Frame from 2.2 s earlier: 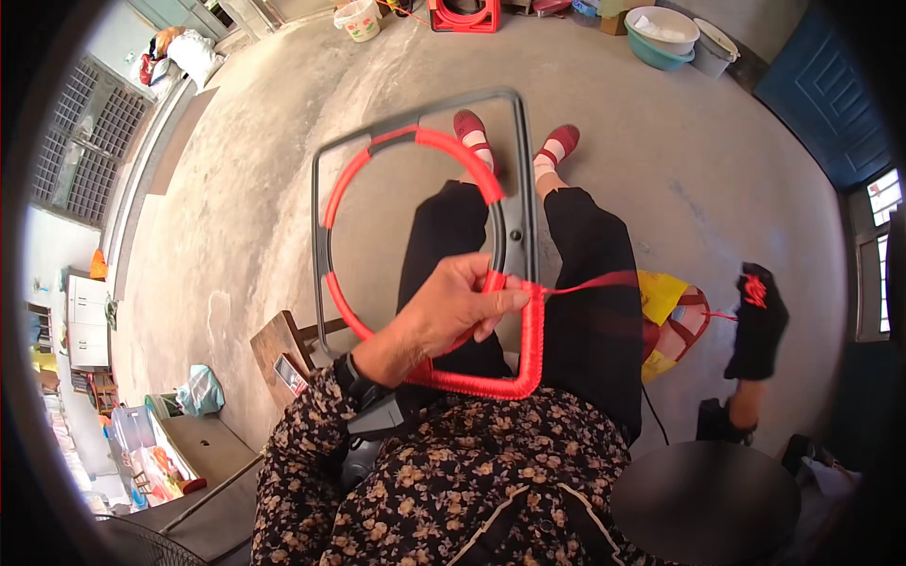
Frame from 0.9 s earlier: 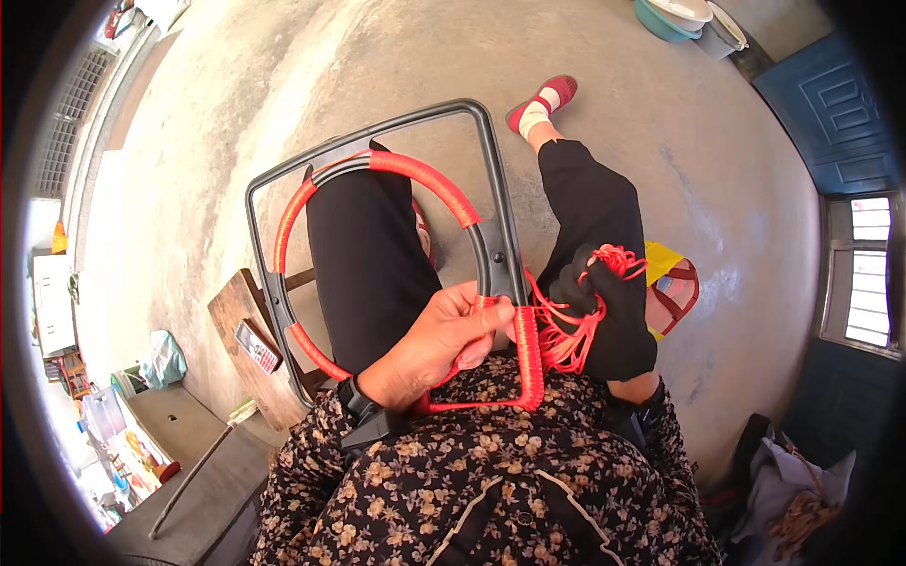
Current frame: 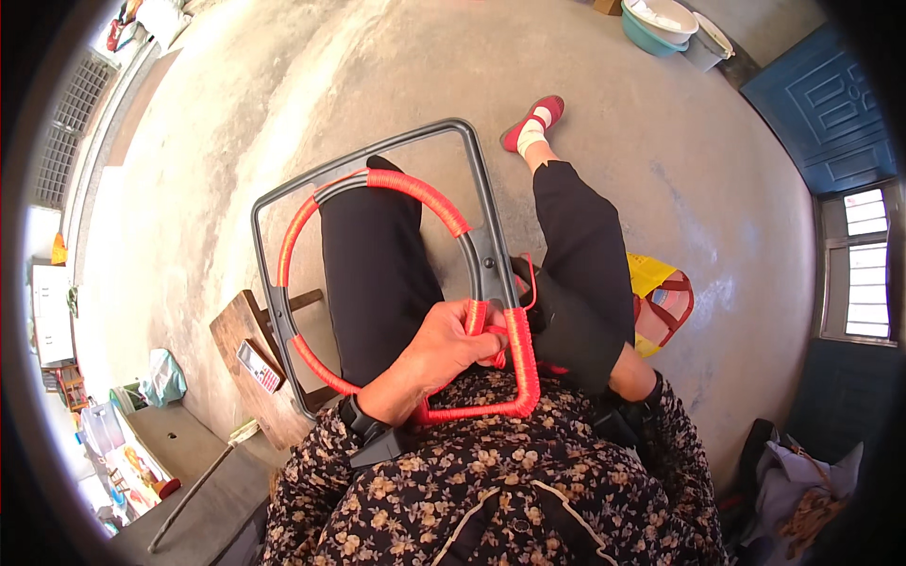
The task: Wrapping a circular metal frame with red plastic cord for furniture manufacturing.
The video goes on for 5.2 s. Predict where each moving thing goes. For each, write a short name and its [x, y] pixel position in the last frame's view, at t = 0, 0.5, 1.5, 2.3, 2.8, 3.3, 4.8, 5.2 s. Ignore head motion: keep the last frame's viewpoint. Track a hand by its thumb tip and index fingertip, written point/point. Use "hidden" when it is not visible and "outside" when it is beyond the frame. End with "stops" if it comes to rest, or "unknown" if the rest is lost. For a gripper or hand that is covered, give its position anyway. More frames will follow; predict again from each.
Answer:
bundle of red plastic cord: [498, 340] [503, 343] [618, 281] [583, 276] [587, 231] [478, 297] [569, 283] [595, 278]
left hand: [501, 338]/[504, 328] [485, 305]/[504, 311] [495, 301]/[507, 300] [509, 297]/[513, 307] [484, 282]/[498, 298] [487, 290]/[507, 287] [513, 301]/[511, 298] [514, 300]/[514, 298]
right hand: [512, 338]/[512, 263] [519, 339]/[510, 296] [612, 293]/[606, 275] [602, 278]/[594, 253] [581, 275]/[589, 239] [528, 319]/[526, 288] [564, 309]/[563, 298] [584, 269]/[589, 275]

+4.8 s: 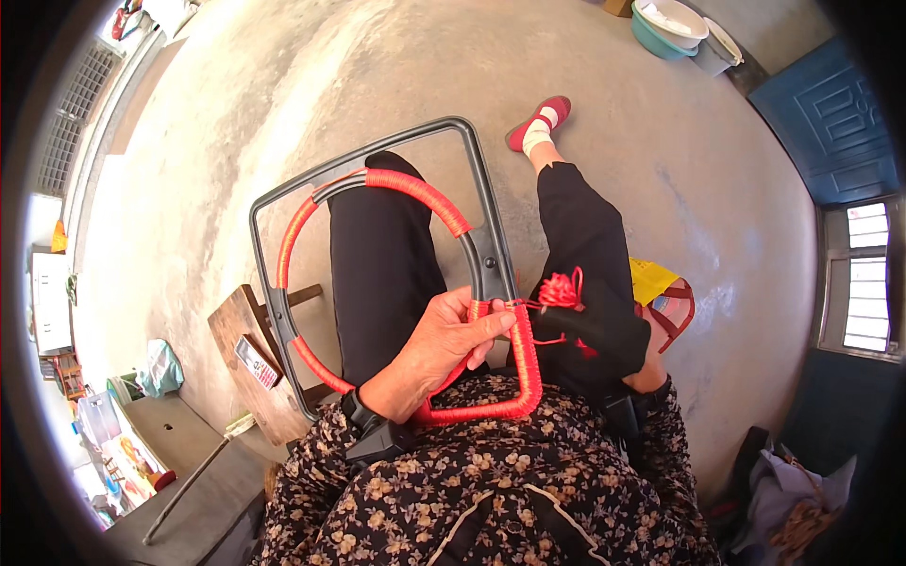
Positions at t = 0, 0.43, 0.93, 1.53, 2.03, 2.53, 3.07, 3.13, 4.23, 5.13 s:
black square metal frame with red-wrapped ring: [385, 277] [387, 279] [389, 280] [386, 278] [383, 280] [394, 270] [393, 274] [396, 273] [421, 263] [395, 267]
bundle of red plastic cord: [565, 300] [591, 297] [495, 359] [483, 322] [604, 289] [586, 303] [573, 289] [573, 292] [585, 274] [459, 252]
left hand: [509, 316]/[508, 312] [511, 315]/[511, 312] [467, 270]/[501, 289] [471, 274]/[503, 291] [495, 293]/[502, 304] [510, 299]/[518, 309] [523, 319]/[517, 319] [522, 317]/[518, 320] [487, 273]/[506, 295] [469, 273]/[479, 272]
right hand: [559, 325]/[558, 315] [581, 287]/[584, 294] [514, 348]/[499, 304] [506, 335]/[496, 283] [639, 279]/[635, 267] [589, 306]/[583, 282] [574, 257]/[576, 273] [571, 261]/[574, 278] [585, 270]/[578, 254] [523, 304]/[512, 285]

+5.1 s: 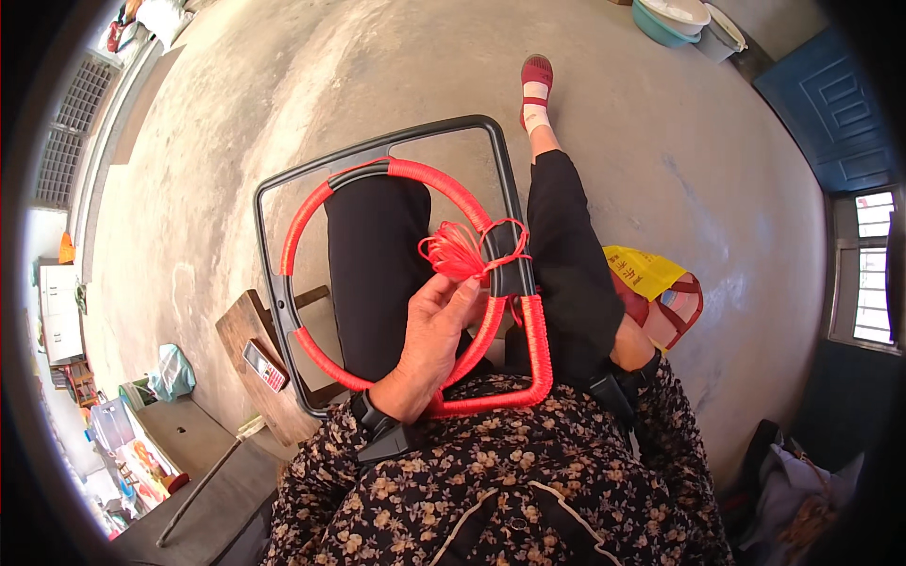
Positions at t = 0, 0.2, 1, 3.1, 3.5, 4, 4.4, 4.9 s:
bundle of red plastic cord: [459, 253] [615, 266] [619, 293] [685, 294] [732, 306] [480, 284] [476, 280] [719, 266]
left hand: [469, 275]/[480, 274] [489, 294]/[494, 307] [494, 303]/[494, 298] [497, 285]/[497, 302] [491, 285]/[492, 299] [494, 293]/[496, 293] [471, 280]/[468, 274] [491, 278]/[493, 289]
right hand: [525, 303]/[514, 284] [598, 273]/[594, 248] [604, 274]/[601, 273] [694, 272]/[689, 268] [745, 283]/[733, 274] [517, 297]/[509, 248] [506, 273]/[491, 244] [724, 260]/[721, 256]

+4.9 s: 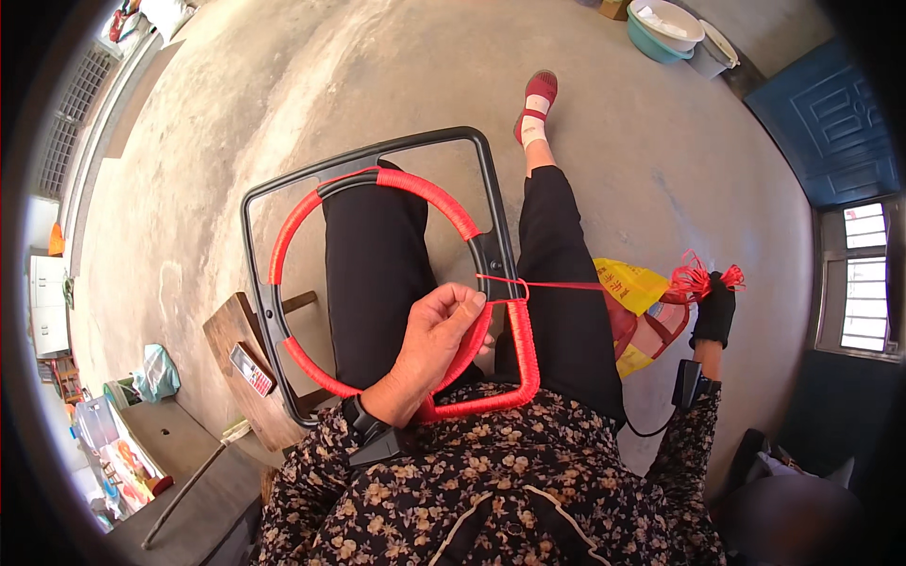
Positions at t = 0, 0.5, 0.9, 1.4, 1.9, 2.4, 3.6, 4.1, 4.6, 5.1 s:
bundle of red plastic cord: [702, 282] [559, 312] [573, 296] [592, 225] [449, 259] [576, 277] [547, 310] [723, 310] [657, 298] [504, 272]
left hand: [479, 296]/[480, 307] [479, 301]/[480, 289] [483, 300]/[480, 307] [473, 288]/[483, 295] [470, 288]/[479, 281] [486, 298]/[489, 314] [483, 296]/[483, 295] [478, 291]/[479, 305] [472, 303]/[480, 298] [460, 296]/[455, 278]
right hand: [707, 276]/[704, 272] [552, 327]/[543, 303] [577, 261]/[571, 274] [580, 246]/[584, 228] [515, 299]/[505, 286] [612, 273]/[599, 255] [539, 311]/[538, 298] [743, 284]/[733, 273] [508, 319]/[499, 281] [525, 286]/[514, 254]

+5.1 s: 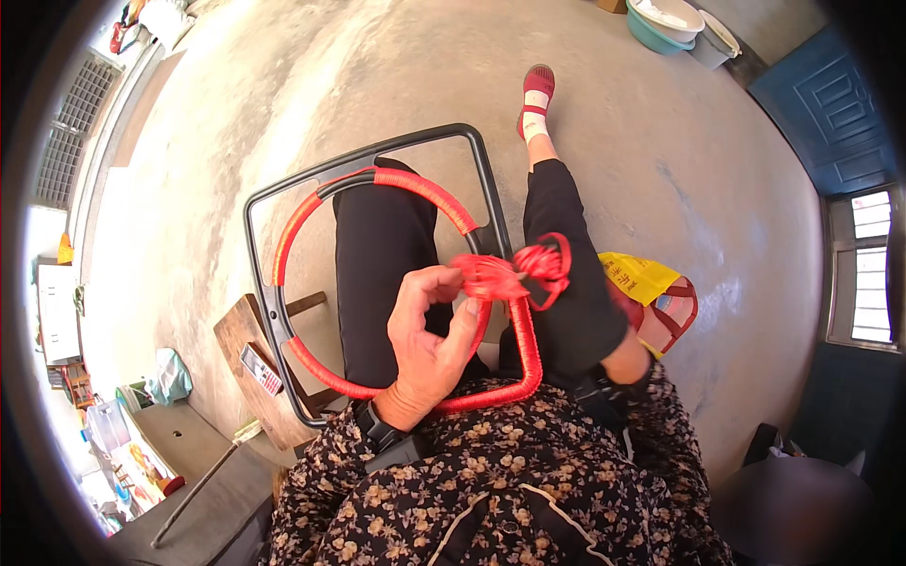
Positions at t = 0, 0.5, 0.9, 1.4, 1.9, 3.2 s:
bundle of red plastic cord: [510, 273] [686, 280] [567, 302] [585, 283] [565, 235] [650, 280]
left hand: [465, 297]/[461, 279] [485, 295]/[484, 296] [481, 291]/[481, 282] [488, 296]/[489, 300] [472, 274]/[491, 285] [481, 291]/[483, 286]
right hand: [531, 287]/[520, 254] [668, 259]/[663, 255] [557, 299]/[549, 299] [583, 270]/[579, 263] [581, 246]/[582, 222] [655, 299]/[661, 266]

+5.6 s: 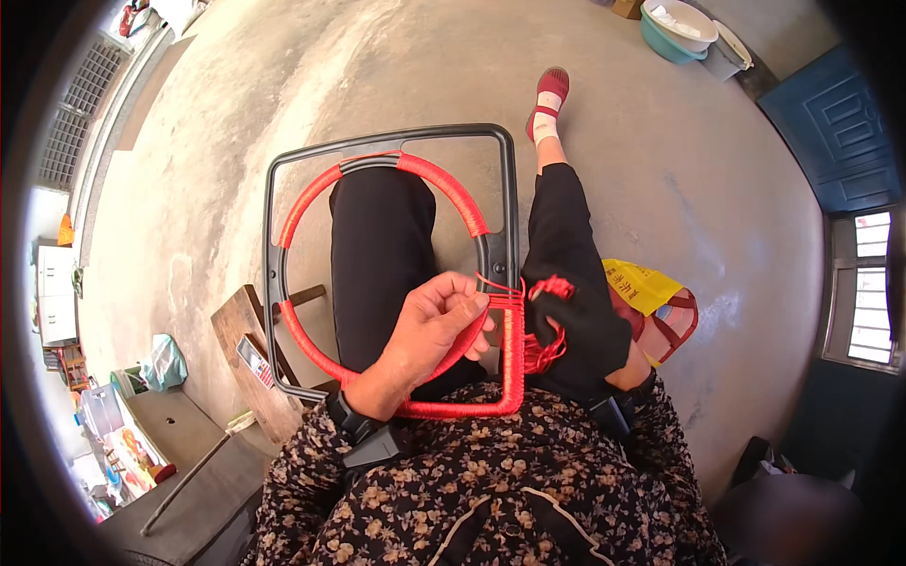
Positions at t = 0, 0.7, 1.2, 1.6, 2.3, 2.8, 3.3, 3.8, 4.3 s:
bundle of red plastic cord: [548, 318] [545, 316] [543, 324] [638, 308] [486, 249] [482, 260] [644, 295] [607, 348] [546, 312]
left hand: [481, 296]/[482, 296] [481, 295]/[487, 311] [480, 313]/[481, 328] [468, 293]/[477, 303] [447, 279]/[466, 275] [461, 283]/[475, 281] [470, 289]/[477, 284] [479, 294]/[478, 289] [477, 296]/[477, 292]
right hand: [553, 305]/[542, 295] [530, 295]/[530, 306] [525, 318]/[523, 326] [670, 264]/[655, 259] [523, 302]/[507, 274] [538, 294]/[528, 281] [646, 296]/[635, 263] [607, 313]/[595, 299] [524, 307]/[521, 311]

